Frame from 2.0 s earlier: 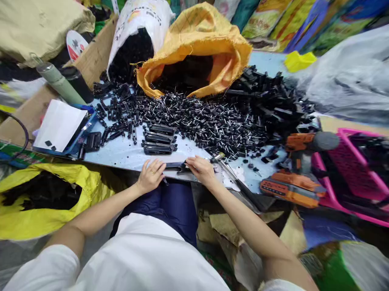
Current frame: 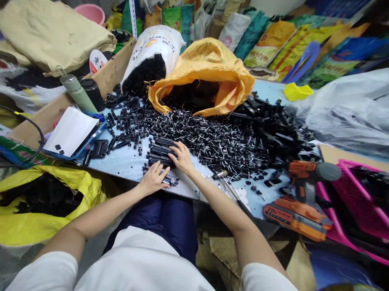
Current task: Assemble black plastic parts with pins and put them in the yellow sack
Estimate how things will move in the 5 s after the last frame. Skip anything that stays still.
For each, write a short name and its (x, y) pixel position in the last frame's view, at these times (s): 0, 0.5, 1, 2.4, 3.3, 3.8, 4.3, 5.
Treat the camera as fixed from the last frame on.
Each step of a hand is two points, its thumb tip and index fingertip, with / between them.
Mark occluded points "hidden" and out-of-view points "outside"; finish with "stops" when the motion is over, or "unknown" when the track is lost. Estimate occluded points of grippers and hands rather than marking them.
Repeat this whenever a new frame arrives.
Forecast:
black plastic hinge assembly: (159, 175) (157, 161) (157, 163) (153, 161) stops
flat black plastic strip: hidden hidden hidden hidden hidden hidden (206, 170) (199, 197)
left hand: (172, 188)/(170, 168) (163, 166)/(164, 152) (160, 149)/(157, 140) (173, 177)/(176, 169) (172, 179)/(174, 167) (178, 179)/(186, 175) (200, 182)/(199, 175) (185, 185)/(188, 183)
right hand: (169, 155)/(168, 148) (160, 144)/(161, 139) (195, 107)/(197, 98) (184, 176)/(179, 167) (193, 171)/(191, 161) unknown

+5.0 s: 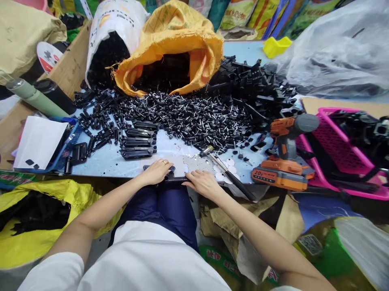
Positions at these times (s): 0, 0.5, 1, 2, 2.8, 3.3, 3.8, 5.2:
long black plastic housing: (159, 169) (157, 168) (158, 170) (164, 167) (164, 167) (163, 167) (163, 168) (163, 180)
left hand: (170, 170)/(174, 167) (175, 184)/(172, 167) (174, 180)/(170, 167) (152, 156)/(151, 158) (152, 165)/(155, 161) (150, 168)/(154, 163) (158, 174)/(155, 178) (163, 170)/(157, 174)
right hand: (183, 183)/(189, 178) (184, 179)/(191, 177) (185, 175)/(191, 173) (187, 142)/(186, 141) (183, 159)/(182, 157) (176, 168)/(176, 167) (152, 171)/(148, 162) (165, 186)/(171, 174)

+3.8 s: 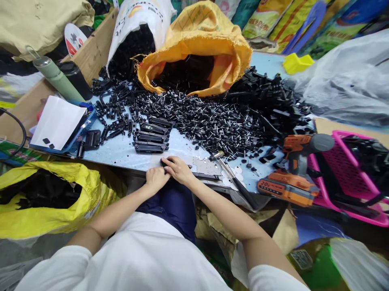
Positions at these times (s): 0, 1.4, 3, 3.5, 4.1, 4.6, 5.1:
orange and gray cordless drill: (301, 154) (301, 154) hidden hidden (168, 99) (166, 110) (162, 118)
long black plastic housing: (175, 165) (174, 177) hidden hidden hidden hidden hidden
left hand: (170, 171)/(164, 173) (177, 167)/(168, 170) (170, 137)/(161, 125) (176, 140)/(169, 126) (175, 140)/(167, 125) (172, 143)/(164, 130) (164, 159)/(159, 141)
right hand: (165, 166)/(161, 158) (177, 183)/(183, 173) unknown

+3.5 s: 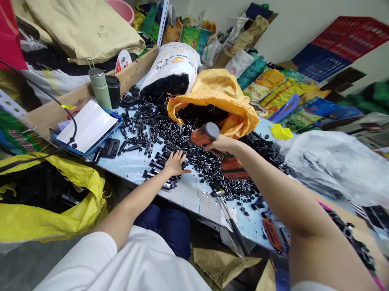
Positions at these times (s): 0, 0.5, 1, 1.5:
orange and gray cordless drill: hidden (187, 130) (183, 140) (177, 148)
left hand: (190, 171)/(185, 155) (190, 170)/(183, 154) (187, 173)/(179, 158) (178, 186)/(175, 167)

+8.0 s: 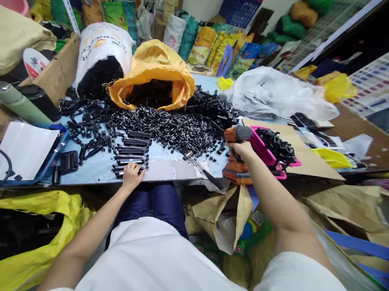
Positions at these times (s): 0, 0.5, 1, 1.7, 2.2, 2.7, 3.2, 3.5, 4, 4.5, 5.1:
bunch of assembled black plastic parts: (132, 154) (132, 154) (132, 154) (134, 156) (133, 170) (92, 193) (24, 233) (25, 229) hidden hidden hidden
left hand: (145, 170)/(142, 167) (148, 170)/(145, 168) (147, 170)/(145, 169) (139, 182)/(139, 187) (125, 180)/(130, 182) (74, 208)/(67, 203) unknown

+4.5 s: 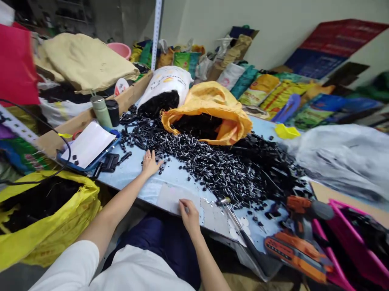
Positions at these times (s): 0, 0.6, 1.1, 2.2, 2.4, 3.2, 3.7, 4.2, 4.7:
small black plastic clip: hidden hidden hidden (169, 171) (169, 188) (167, 200) (168, 193) (173, 194) hidden
long black plastic housing: hidden hidden hidden (215, 161) (218, 167) (181, 198) (178, 195) (181, 200) (181, 200)
long black plastic channel piece: hidden hidden hidden (203, 149) (195, 190) stops
left hand: (161, 161)/(151, 151) (158, 153)/(154, 146) (165, 149)/(162, 142) (166, 175)/(165, 176) (165, 191)/(165, 193) (168, 199)/(166, 200) (167, 196)/(169, 189) (172, 198)/(175, 189) (173, 195)/(178, 188)
right hand: (179, 203)/(176, 201) (184, 136)/(185, 128) (177, 126)/(173, 121) (218, 159)/(218, 160) (216, 167)/(218, 161) (178, 200)/(177, 191) (178, 202)/(176, 191) (180, 207)/(178, 191) (177, 205)/(179, 190)

